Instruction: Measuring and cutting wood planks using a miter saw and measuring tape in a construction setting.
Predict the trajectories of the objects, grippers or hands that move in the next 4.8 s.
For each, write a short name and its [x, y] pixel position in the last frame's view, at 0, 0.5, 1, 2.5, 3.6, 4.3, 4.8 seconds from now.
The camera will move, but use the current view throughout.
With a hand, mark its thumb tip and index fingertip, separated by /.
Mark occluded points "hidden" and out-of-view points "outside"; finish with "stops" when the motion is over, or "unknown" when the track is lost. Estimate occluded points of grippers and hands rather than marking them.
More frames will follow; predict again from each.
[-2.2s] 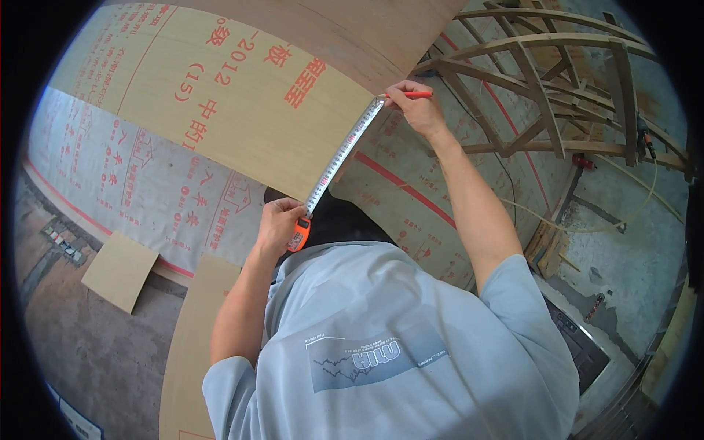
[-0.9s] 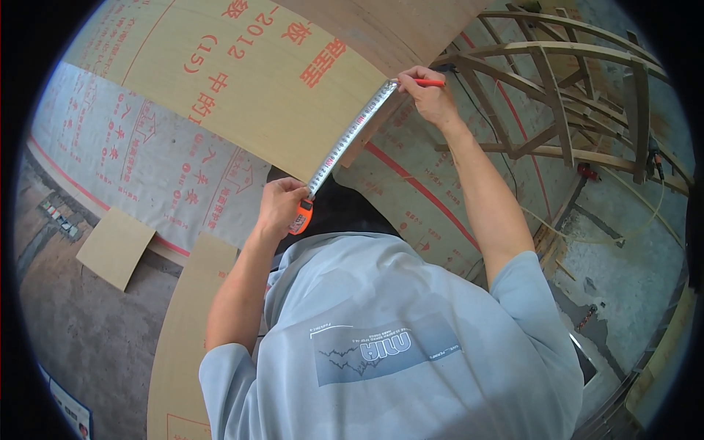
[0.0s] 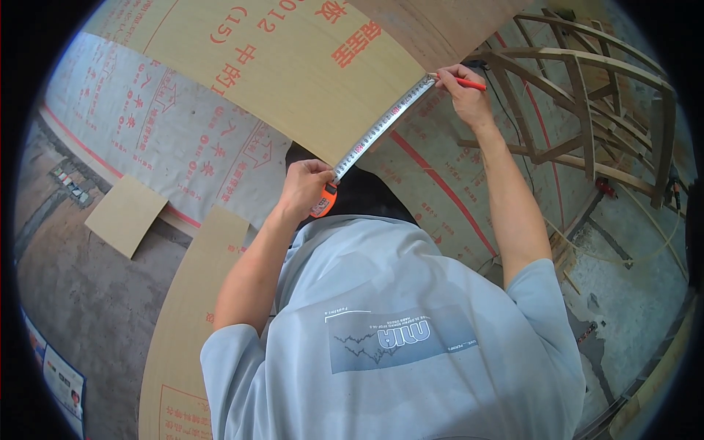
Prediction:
orange tape measure: [324, 200] [324, 201] [319, 198] [308, 200] [315, 193] [317, 197] [319, 197]
red pencil: [465, 82] [463, 82] [458, 74] [444, 102] [470, 84] [458, 80] [460, 80]
right hand: [441, 71]/[437, 74] [440, 72]/[436, 74] [436, 66]/[432, 69] [434, 89]/[435, 82] [460, 70]/[450, 70] [439, 71]/[433, 74] [440, 70]/[436, 73]

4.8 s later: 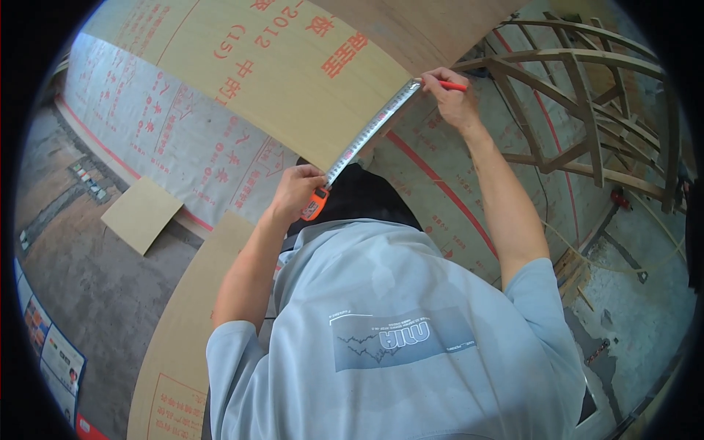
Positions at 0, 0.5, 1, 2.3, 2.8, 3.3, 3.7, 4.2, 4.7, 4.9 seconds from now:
orange tape measure: [315, 203] [308, 201] [312, 204] [102, 163] [59, 100] hidden hidden hidden hidden hidden
red pencil: [449, 85] [440, 79] [442, 84] [118, 54] hidden hidden hidden hidden hidden hidden
left hand: [325, 178]/[326, 182] [319, 175]/[320, 179] [322, 178]/[323, 182] [101, 143]/[103, 143] unknown
right hand: [428, 76]/[425, 79] [420, 72]/[418, 76] [424, 77]/[423, 81] [113, 59]/[113, 56] unknown

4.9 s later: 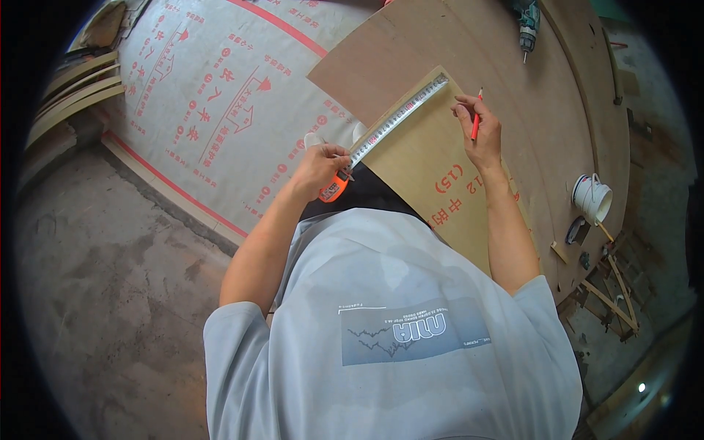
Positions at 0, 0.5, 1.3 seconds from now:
red pencil: [476, 119] [481, 99] [473, 83]
right hand: [460, 106]/[459, 100] [466, 80]/[458, 78] [453, 72]/[451, 77]

